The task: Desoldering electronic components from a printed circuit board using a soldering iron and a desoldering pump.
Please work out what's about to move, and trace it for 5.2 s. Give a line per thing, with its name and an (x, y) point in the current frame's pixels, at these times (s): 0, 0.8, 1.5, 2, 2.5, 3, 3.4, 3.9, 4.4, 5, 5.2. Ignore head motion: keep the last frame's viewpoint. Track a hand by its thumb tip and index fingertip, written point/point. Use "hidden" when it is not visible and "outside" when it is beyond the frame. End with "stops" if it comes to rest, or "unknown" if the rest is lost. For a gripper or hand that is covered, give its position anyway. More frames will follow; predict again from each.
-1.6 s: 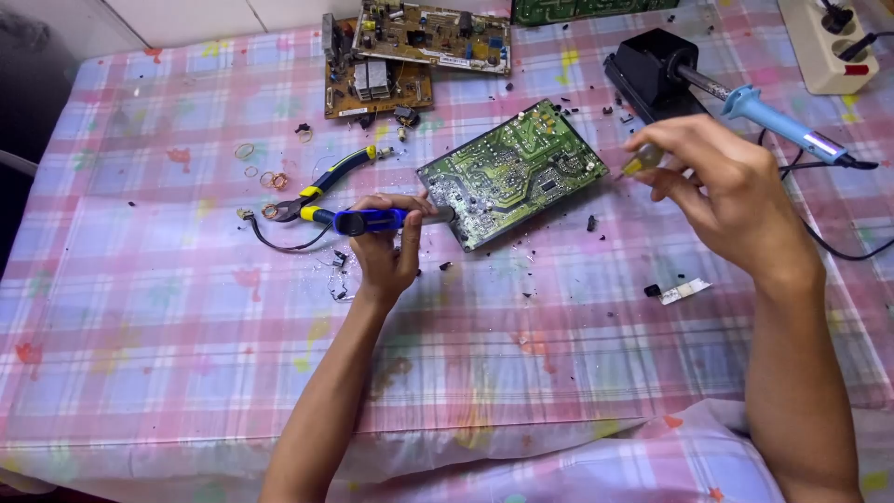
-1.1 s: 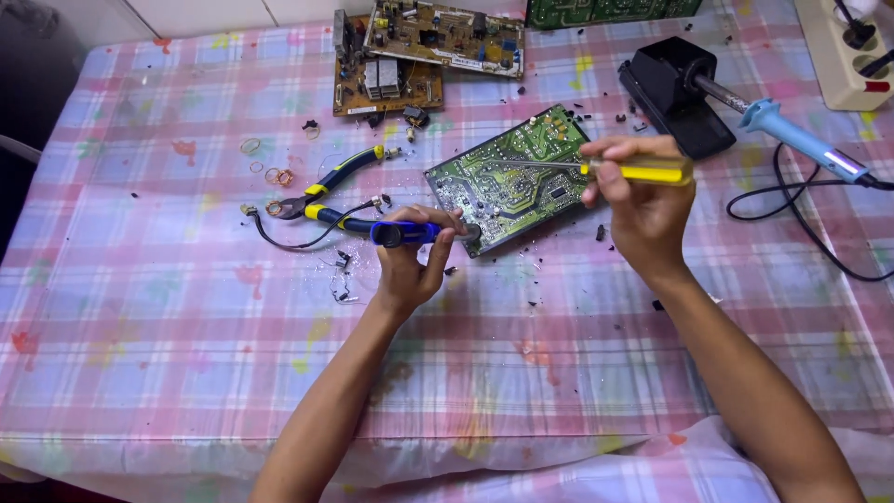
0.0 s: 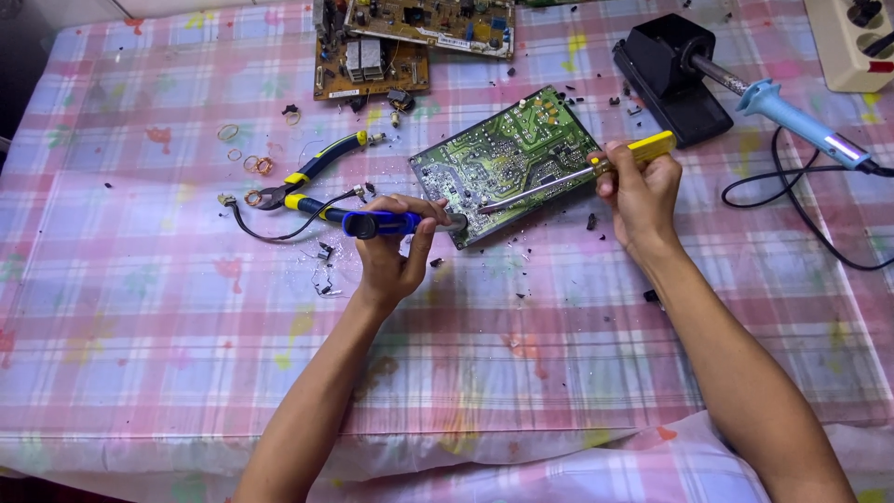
blue and silver desoldering pump: (402, 224) (405, 223) (407, 223) (405, 223) (405, 223) (404, 223) (405, 225) (411, 228) (412, 227) (411, 226) (406, 249)
yellow-handled screwdriver: (584, 170) (590, 172) (593, 169) (588, 173) (588, 170) (588, 171) (591, 168) (594, 168) (592, 177) (610, 166) (668, 148)
left hand: (433, 221)/(412, 212) (434, 220)/(413, 210) (436, 220)/(416, 210) (435, 220)/(417, 210) (435, 219)/(414, 211) (436, 218)/(415, 209) (435, 221)/(414, 213) (443, 225)/(422, 220) (443, 223)/(422, 220) (444, 223)/(423, 219) (436, 231)/(423, 236)
right hand: (608, 143)/(619, 148) (619, 137)/(626, 150) (619, 137)/(629, 149) (615, 139)/(620, 152) (621, 135)/(623, 151) (617, 140)/(623, 152) (624, 136)/(626, 148) (624, 136)/(627, 146) (612, 151)/(618, 155) (640, 135)/(644, 142) (711, 117)/(714, 124)

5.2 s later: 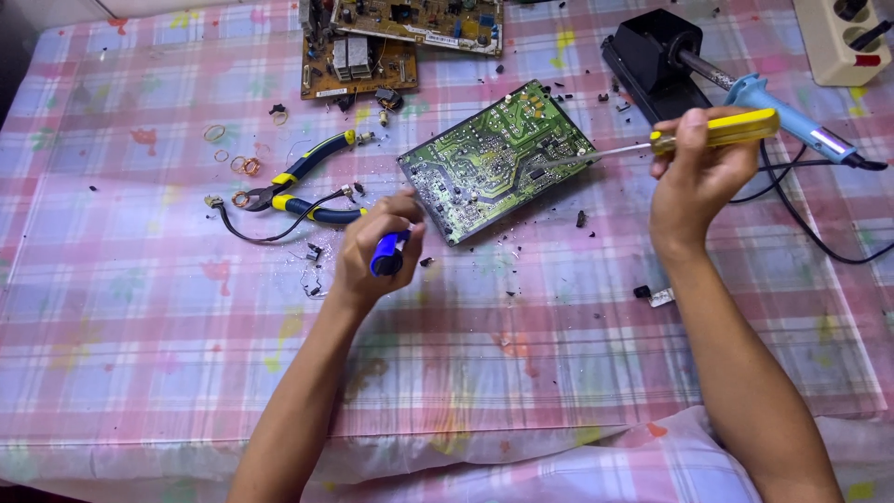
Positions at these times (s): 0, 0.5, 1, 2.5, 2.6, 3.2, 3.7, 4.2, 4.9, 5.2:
green printed circuit board: (497, 161) (504, 157) (497, 133) (482, 135) (481, 135) (482, 135) (482, 135) (482, 134) (495, 158) (502, 166)
blue and silver desoldering pump: (393, 249) (427, 245) (409, 217) (360, 202) (360, 202) (359, 202) (359, 202) (359, 201) (419, 251) (451, 271)
yellow-handled screwdriver: (654, 144) (667, 149) (522, 219) (495, 223) (503, 214) (567, 172) (607, 168) (607, 169) (616, 167) (618, 175)
left hand: (422, 230)/(410, 235) (440, 229)/(434, 245) (422, 197)/(419, 200) (395, 177)/(372, 182) (395, 177)/(369, 182) (395, 173)/(372, 181) (393, 174)/(370, 181) (394, 174)/(371, 181) (448, 244)/(436, 243) (476, 262)/(482, 266)
right hand: (696, 112)/(700, 119) (717, 106)/(720, 118) (525, 218)/(544, 215) (505, 211)/(510, 203) (519, 201)/(521, 191) (593, 144)/(596, 145) (647, 127)/(646, 136) (646, 130)/(643, 139) (656, 128)/(654, 136) (645, 134)/(645, 144)

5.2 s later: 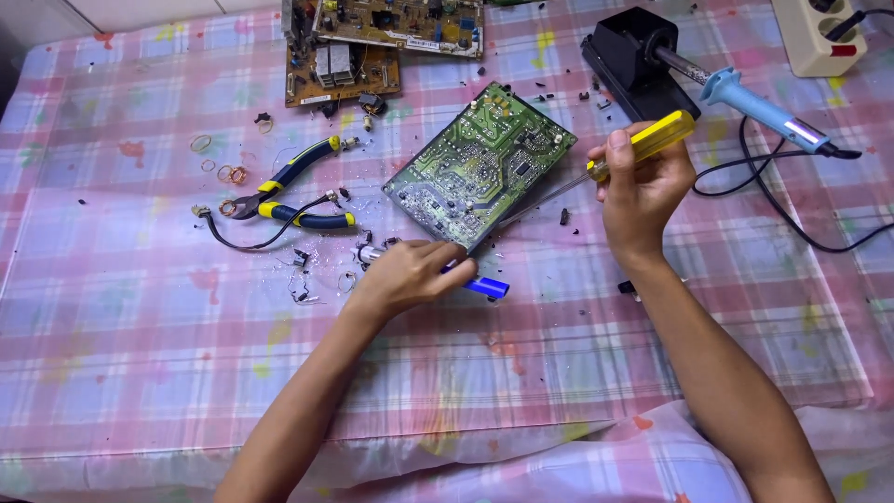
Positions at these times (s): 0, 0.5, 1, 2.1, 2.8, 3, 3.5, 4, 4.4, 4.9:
green printed circuit board: (481, 166) (480, 166) (473, 163) (472, 146) (487, 105) (479, 160) (469, 169) (469, 169) (470, 170) (468, 88)
blue and silver desoldering pump: (436, 272) (436, 271) (437, 257) (428, 245) (395, 119) (425, 244) (433, 282) (431, 282) (431, 280) (388, 72)
yellow-handled screwdriver: (594, 172) (591, 172) (604, 150) (620, 132) (694, 110) (673, 118) (554, 172) (560, 170) (566, 164) (675, 147)
left hand: (460, 263)/(466, 266) (456, 259)/(470, 264) (462, 250)/(463, 246) (452, 223)/(447, 236) (427, 115)/(391, 111) (444, 223)/(434, 238) (462, 267)/(463, 270) (459, 265)/(460, 270) (459, 265)/(456, 269) (424, 79)/(378, 67)
right hand: (617, 130)/(619, 140) (613, 134)/(614, 140) (624, 122)/(630, 124) (640, 118)/(648, 117) (734, 117)/(738, 107) (715, 116)/(714, 115) (583, 148)/(583, 150) (589, 142)/(589, 145) (595, 143)/(594, 144) (731, 147)/(720, 144)

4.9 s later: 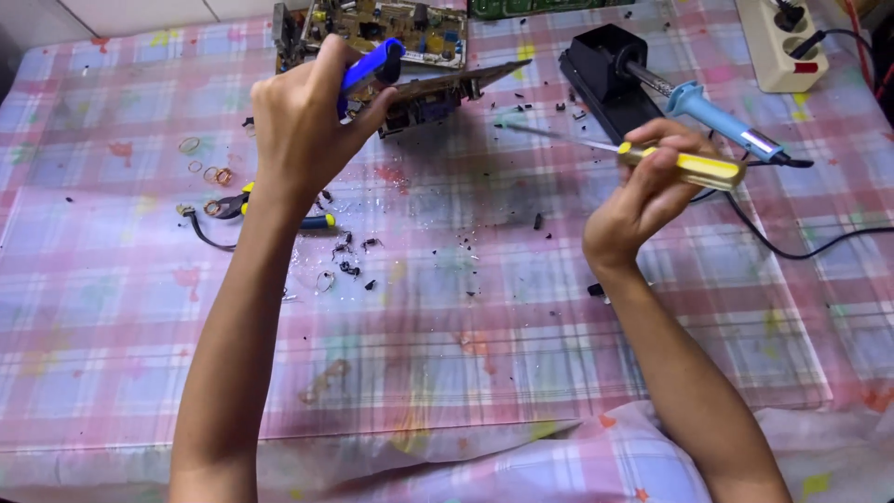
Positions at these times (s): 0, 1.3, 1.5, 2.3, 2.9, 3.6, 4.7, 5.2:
green printed circuit board: (440, 95) (440, 179) (440, 179) (434, 174) stops
blue and silver desoldering pump: (359, 77) (393, 287) (391, 285) (278, 220) (258, 212) (280, 241) (248, 211) (232, 246)
yellow-handled screwdriver: (623, 151) (514, 177) (516, 177) (535, 154) stops
light blue soldering iron: (705, 112) (705, 112) (705, 112) (705, 112) (692, 98) (524, 164) stops
left hand: (394, 85)/(348, 72) (422, 274)/(419, 281) (420, 274)/(419, 280) (303, 204)/(283, 201) (279, 204)/(268, 203) (281, 239)/(258, 236) (223, 227)/(249, 189) (203, 237)/(215, 223)
right hand: (671, 151)/(663, 149) (537, 155)/(540, 156) (540, 155)/(542, 156) (598, 133)/(618, 129) (715, 93)/(710, 95) (553, 146)/(549, 150) (569, 140)/(561, 146) (568, 142)/(559, 147)

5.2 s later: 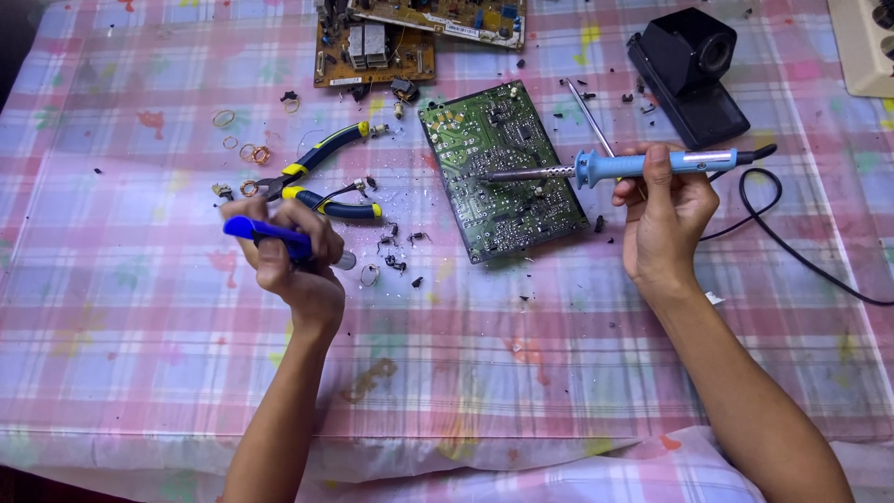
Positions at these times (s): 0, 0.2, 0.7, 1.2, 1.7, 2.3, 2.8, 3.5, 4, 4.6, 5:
blue and silver desoldering pump: (291, 245) (287, 247) (283, 228) (352, 219) (334, 222) (325, 204) (346, 166) (414, 144) (410, 123) (429, 153) (421, 153)
light blue soldering iron: (619, 166) (618, 166) (692, 137) (835, 109) (806, 105) stops
left hand: (264, 235)/(272, 217) (248, 240)/(251, 224) (261, 227)/(259, 219) (317, 183)/(347, 174) (303, 183)/(335, 176) (303, 182)/(302, 165) (365, 231)/(292, 147) (301, 194)/(274, 162) (408, 205)/(404, 202) (431, 221)/(429, 234) (436, 215)/(423, 228)
right hand: (659, 147)/(644, 150) (658, 147)/(644, 150) (739, 129)/(720, 128) (878, 112)/(853, 109) (838, 104)/(827, 102) (715, 130)/(732, 144) (368, 213)/(363, 191) (379, 165)/(394, 160) (386, 111)/(383, 69) (439, 78)/(411, 6) (456, 61)/(385, 143)

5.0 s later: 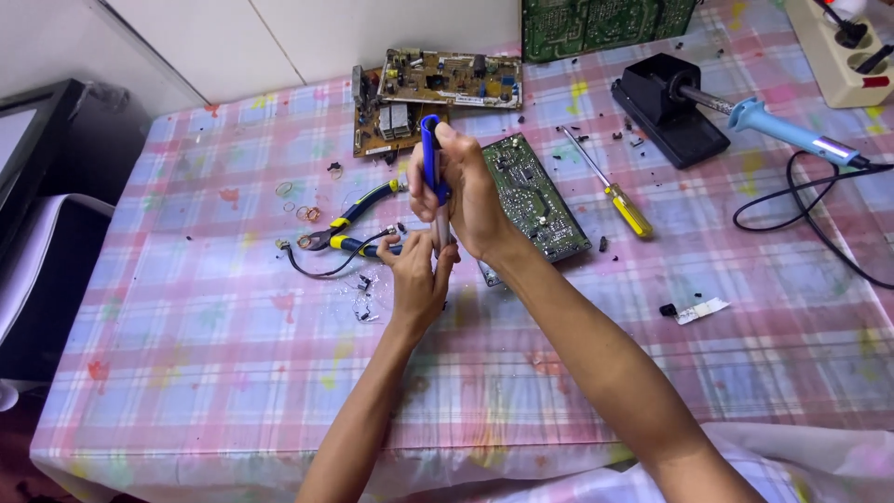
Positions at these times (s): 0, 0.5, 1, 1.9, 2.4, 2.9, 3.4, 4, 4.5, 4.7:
blue and silver desoldering pump: (437, 193) (452, 188) (602, 117) (613, 90) (422, 178) (481, 143) (493, 152) (438, 182) (380, 206) (374, 233)
left hand: (455, 244)/(446, 256) (450, 246)/(450, 260) (414, 250)/(420, 223) (430, 243)/(436, 227) (391, 233)/(395, 217) (391, 232)/(398, 223) (397, 233)/(403, 223) (423, 245)/(427, 224) (414, 229)/(375, 202) (412, 227)/(393, 222)
right hand: (454, 124)/(408, 186) (469, 129)/(441, 110) (645, 72)/(627, 57) (648, 43)/(640, 34) (413, 189)/(419, 165) (485, 106)/(463, 124) (500, 103)/(482, 85) (435, 140)/(409, 121) (503, 175)/(501, 140) (692, 174)/(694, 169)

